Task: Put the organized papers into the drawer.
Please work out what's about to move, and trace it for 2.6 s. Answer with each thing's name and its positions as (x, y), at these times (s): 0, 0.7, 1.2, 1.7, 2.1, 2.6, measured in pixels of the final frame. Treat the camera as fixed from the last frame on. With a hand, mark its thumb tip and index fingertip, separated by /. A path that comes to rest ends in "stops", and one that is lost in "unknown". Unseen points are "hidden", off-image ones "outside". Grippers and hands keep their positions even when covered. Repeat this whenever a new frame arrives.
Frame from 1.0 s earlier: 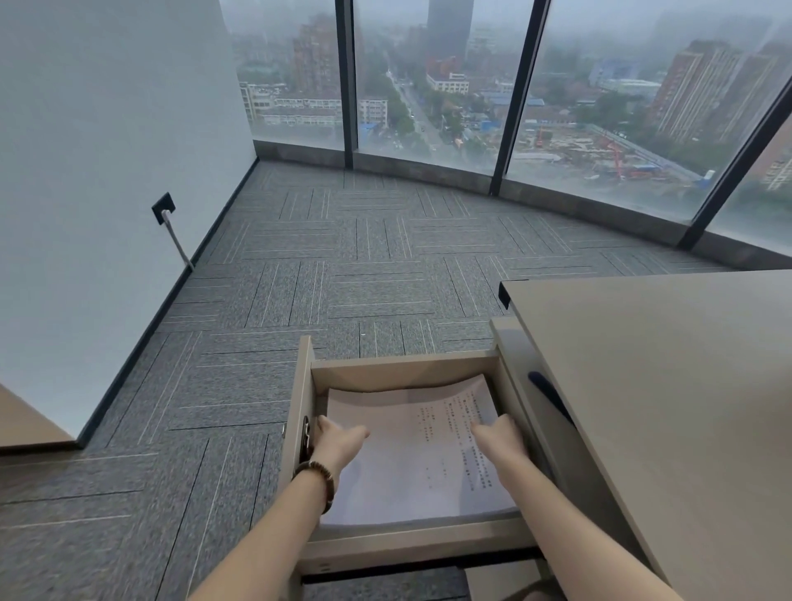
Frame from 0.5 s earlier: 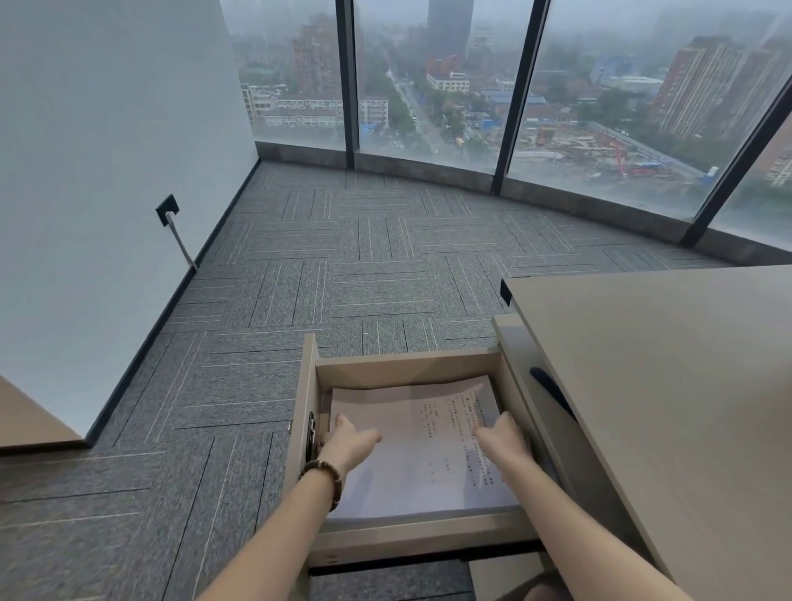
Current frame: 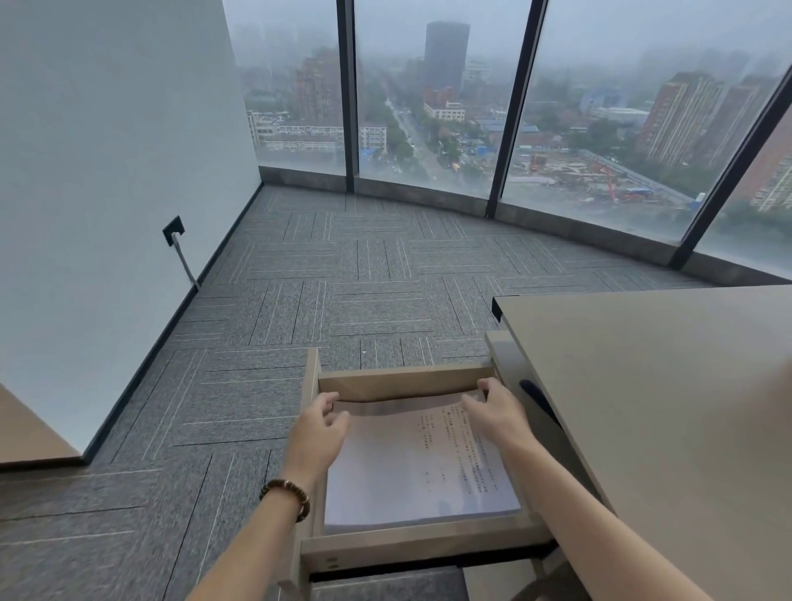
beige wooden drawer: (418, 465) (420, 462) (453, 464) (489, 459) (494, 438) (496, 439)
left hand: (343, 413)/(335, 394) (306, 424)/(326, 431) (387, 435)/(392, 421) (471, 429)/(472, 415) (505, 428)/(505, 414) (508, 428)/(507, 413)
right hand: (464, 394)/(478, 380) (569, 375)/(567, 365) (568, 375)/(566, 366) (569, 371)/(567, 361) stops

